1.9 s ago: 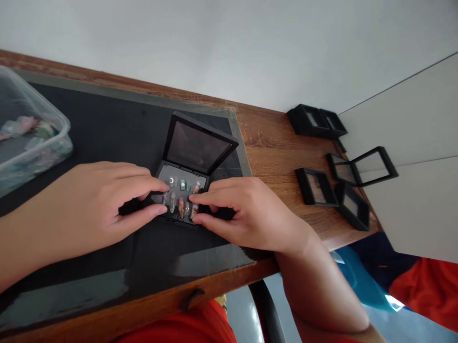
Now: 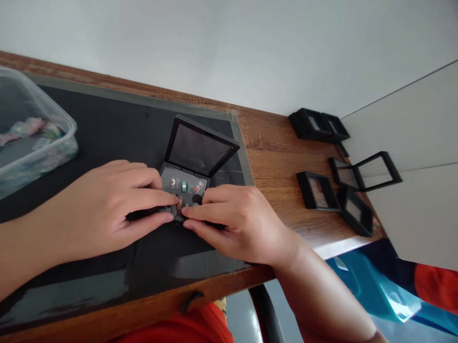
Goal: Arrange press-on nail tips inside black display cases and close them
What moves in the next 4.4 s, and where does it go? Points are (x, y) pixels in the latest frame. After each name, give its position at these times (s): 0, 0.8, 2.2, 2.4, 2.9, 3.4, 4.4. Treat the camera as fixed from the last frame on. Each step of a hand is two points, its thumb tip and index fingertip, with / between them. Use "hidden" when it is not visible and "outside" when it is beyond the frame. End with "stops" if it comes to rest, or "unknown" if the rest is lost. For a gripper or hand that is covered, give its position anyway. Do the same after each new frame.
left hand: (169, 212)/(175, 206) (164, 205)/(168, 207) (157, 200)/(160, 193) (153, 199)/(152, 189) (154, 198)/(160, 201) (167, 222)/(173, 201) (167, 219)/(176, 204)
right hand: (186, 220)/(182, 217) (193, 215)/(186, 209) (196, 218)/(191, 203) (197, 216)/(190, 203) (195, 218)/(188, 205) (196, 219)/(190, 206) (186, 223)/(182, 217)

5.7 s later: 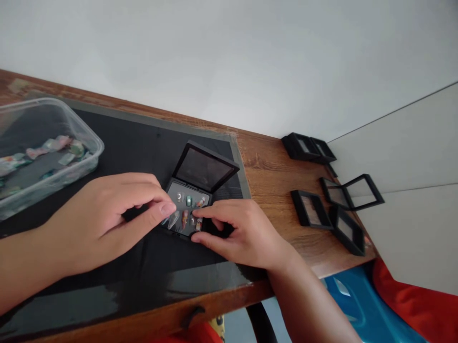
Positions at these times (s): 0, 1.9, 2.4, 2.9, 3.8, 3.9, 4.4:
black hinged display case: (195, 189) (195, 189) (195, 189) (192, 193) (177, 207) (176, 207) (178, 212)
left hand: (170, 201)/(167, 216) (58, 160)/(59, 162) unknown
right hand: (190, 239)/(190, 216) (204, 205)/(197, 202) (223, 193)/(216, 193) (236, 165)/(225, 166) (201, 242)/(204, 243) stops

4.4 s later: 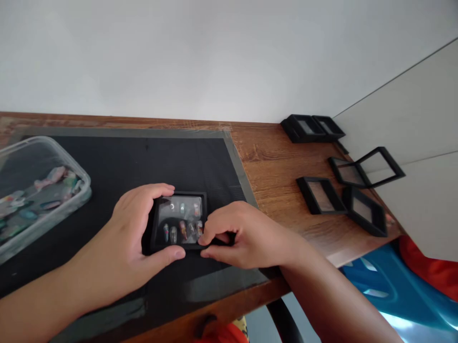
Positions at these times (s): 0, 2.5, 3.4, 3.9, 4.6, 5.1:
black hinged display case: (179, 221) (165, 245) (169, 237) (171, 238) (183, 211) (180, 213)
amber-brown press-on nail tip: (183, 230) (171, 259) (166, 255) (171, 254) (178, 229) (176, 230)
left hand: (175, 238)/(170, 192) (174, 275)/(148, 204) (171, 265)/(146, 208) (168, 266)/(140, 214) (171, 235)/(166, 185) (167, 253)/(165, 183)
right hand: (201, 253)/(204, 253) (210, 268)/(203, 260) (191, 246)/(189, 239) (210, 223)/(189, 235) (201, 220)/(196, 219) (201, 215)/(195, 225)

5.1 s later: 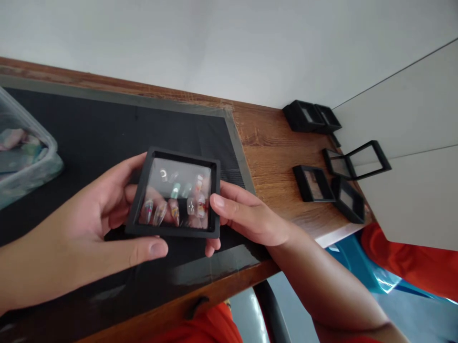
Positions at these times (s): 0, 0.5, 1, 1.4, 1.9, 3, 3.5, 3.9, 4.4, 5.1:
black hinged display case: (177, 193) (177, 189) (170, 203) (167, 201) (167, 201) (168, 196) (172, 199) (169, 196) (163, 189) (161, 190)
amber-brown press-on nail tip: (174, 212) (171, 205) (163, 222) (160, 220) (161, 220) (167, 220) (180, 191) hidden hidden hidden
left hand: (162, 236)/(160, 159) (160, 226)/(162, 154) (174, 200)/(174, 189) (179, 189)/(160, 210) (177, 188)/(160, 212) (161, 175)/(157, 163) (158, 177)/(153, 168) (154, 177)/(152, 161) (146, 163)/(146, 160) (147, 176)/(152, 157)
right hand: (206, 194)/(195, 207) (211, 204)/(202, 219) unknown

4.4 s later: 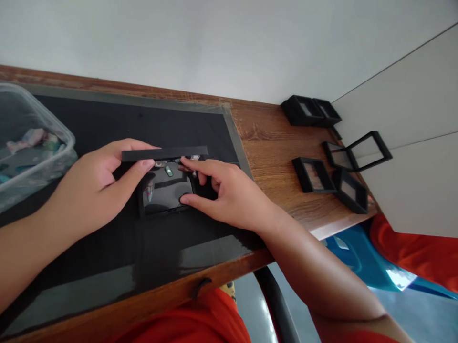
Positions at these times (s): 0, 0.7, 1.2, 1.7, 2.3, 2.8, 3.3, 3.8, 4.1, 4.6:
black hinged display case: (167, 181) (166, 182) (165, 181) (165, 182) (162, 182) (163, 184) (161, 185) (161, 185) (161, 185) (159, 190)
left hand: (152, 156)/(152, 155) (153, 168)/(157, 152) (153, 165)/(158, 153) (158, 158)/(159, 156) (151, 163)/(154, 155) (151, 164)/(157, 157) (148, 166)/(156, 156) (151, 165)/(157, 156) (149, 166)/(156, 157) (148, 170)/(158, 159)
right hand: (182, 197)/(177, 160) (180, 184)/(170, 172) (180, 193)/(167, 195) (172, 180)/(162, 178) (161, 178)/(158, 168) (163, 180)/(157, 172) (162, 187)/(151, 176) (161, 184)/(155, 177) (160, 187)/(151, 177) (160, 192)/(145, 178)

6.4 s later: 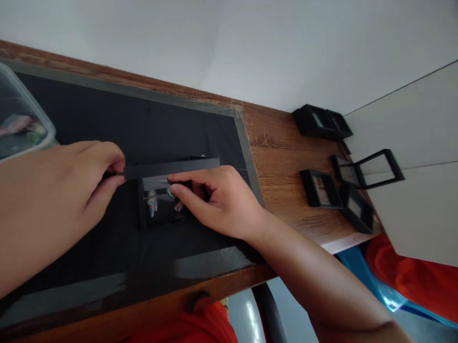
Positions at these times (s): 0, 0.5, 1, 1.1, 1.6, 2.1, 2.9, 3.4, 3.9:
black hinged display case: (168, 191) (174, 190) (179, 180) (180, 173) (181, 165) (176, 154) (173, 149) (174, 151) (179, 153)
right hand: (171, 186)/(164, 182) (174, 183)/(170, 179) (187, 173)/(185, 157) (189, 170)/(190, 151) (185, 167)/(189, 157) (179, 158)/(191, 135) (200, 161)/(183, 135) (197, 166)/(178, 141) (197, 166)/(189, 145)

